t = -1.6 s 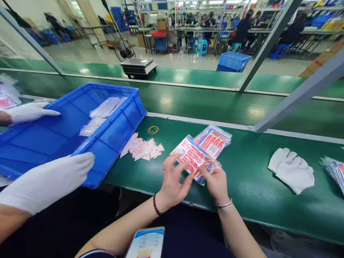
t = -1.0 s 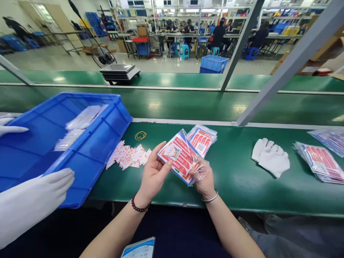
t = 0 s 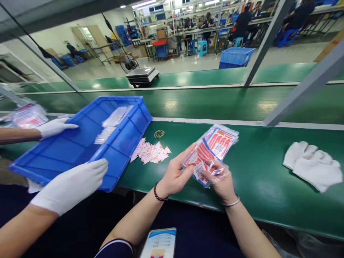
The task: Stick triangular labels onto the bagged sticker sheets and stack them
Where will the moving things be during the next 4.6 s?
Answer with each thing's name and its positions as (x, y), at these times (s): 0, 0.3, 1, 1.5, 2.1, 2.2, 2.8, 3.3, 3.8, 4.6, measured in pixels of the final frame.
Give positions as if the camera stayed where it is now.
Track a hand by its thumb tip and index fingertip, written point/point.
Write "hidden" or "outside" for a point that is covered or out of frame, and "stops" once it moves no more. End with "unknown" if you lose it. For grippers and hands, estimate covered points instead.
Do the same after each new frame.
bagged red and blue sticker sheet: (202, 163) (196, 161) (185, 162) (190, 158) (182, 156) (185, 155) (188, 154) (184, 151) (184, 156) (178, 148)
left hand: (187, 164)/(187, 143) (180, 166)/(182, 139) unknown
right hand: (197, 172)/(199, 162) (199, 170)/(199, 163) (196, 176)/(193, 158) (190, 169)/(193, 156) (185, 171)/(189, 157) (190, 166)/(193, 155) (191, 165)/(193, 155) (191, 163)/(193, 161) (205, 156)/(208, 157) (196, 157)/(196, 158)

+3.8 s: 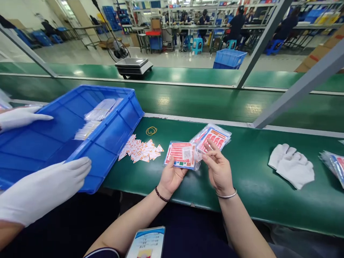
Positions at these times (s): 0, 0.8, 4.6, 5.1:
bagged red and blue sticker sheet: (182, 155) (178, 147) (209, 141) (209, 141)
bagged red and blue sticker sheet: (337, 167) (337, 167) (180, 189) (181, 176)
left hand: (173, 157)/(180, 150) (149, 157)/(153, 147) (181, 180)/(193, 170) (203, 190)/(193, 182)
right hand: (204, 156)/(207, 157) (196, 157)/(196, 158) unknown

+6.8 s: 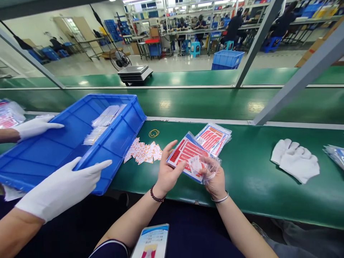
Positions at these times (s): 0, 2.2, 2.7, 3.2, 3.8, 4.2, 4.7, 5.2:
bagged red and blue sticker sheet: (192, 158) (177, 183) (203, 150) (213, 135) (220, 136) stops
bagged red and blue sticker sheet: (337, 156) (337, 156) (337, 156) outside (255, 155) (211, 189) (190, 181) (185, 180)
left hand: (186, 162)/(179, 147) (176, 176)/(177, 181) (185, 165)/(183, 144) (211, 155)/(215, 145) (245, 171)/(240, 154) (200, 181)/(206, 175) (206, 187)/(203, 184) (200, 179)/(195, 186)

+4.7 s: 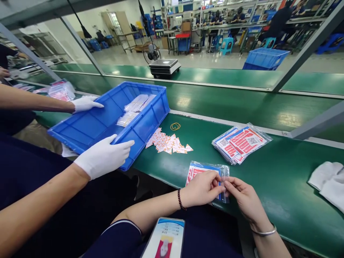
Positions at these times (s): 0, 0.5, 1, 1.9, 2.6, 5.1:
bagged red and blue sticker sheet: (207, 179) (202, 176) (207, 170) (217, 158) (220, 159) (233, 164)
left hand: (224, 189)/(221, 185) (218, 180)/(211, 185) (216, 169)/(212, 177) (214, 162)/(215, 156) (210, 163)/(214, 165) (222, 151)/(214, 131)
right hand: (224, 182)/(222, 183) (214, 183)/(220, 191) (217, 178)/(210, 174) (213, 172)/(219, 152) (214, 165)/(211, 163) (269, 151)/(261, 156)

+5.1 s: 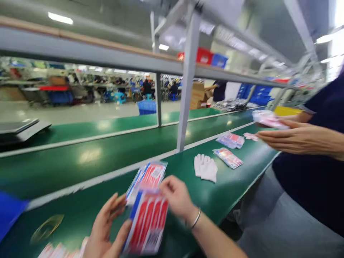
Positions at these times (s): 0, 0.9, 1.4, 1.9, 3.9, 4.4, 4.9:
bagged red and blue sticker sheet: (147, 221) (160, 174) stops
bagged red and blue sticker sheet: (228, 157) (230, 157) (162, 199) (136, 256) hidden hidden (123, 244)
left hand: (131, 217)/(118, 196) (133, 237)/(134, 223) (165, 218)/(161, 202) unknown
right hand: (164, 185)/(165, 190) (236, 164)/(236, 165) (173, 234)/(170, 234) (159, 230)/(159, 227) unknown

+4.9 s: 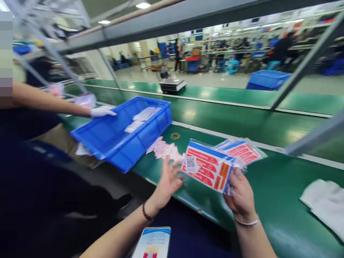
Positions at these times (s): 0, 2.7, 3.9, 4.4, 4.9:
bagged red and blue sticker sheet: (210, 166) (202, 166) (214, 178) (231, 172) (222, 150)
left hand: (177, 180)/(169, 155) (205, 177)/(206, 176) (200, 162)/(200, 161) (232, 154)/(228, 158) (239, 138)/(234, 136)
right hand: (231, 170)/(220, 164) (203, 175)/(205, 177) (220, 164)/(217, 164) (242, 160)/(253, 163) outside

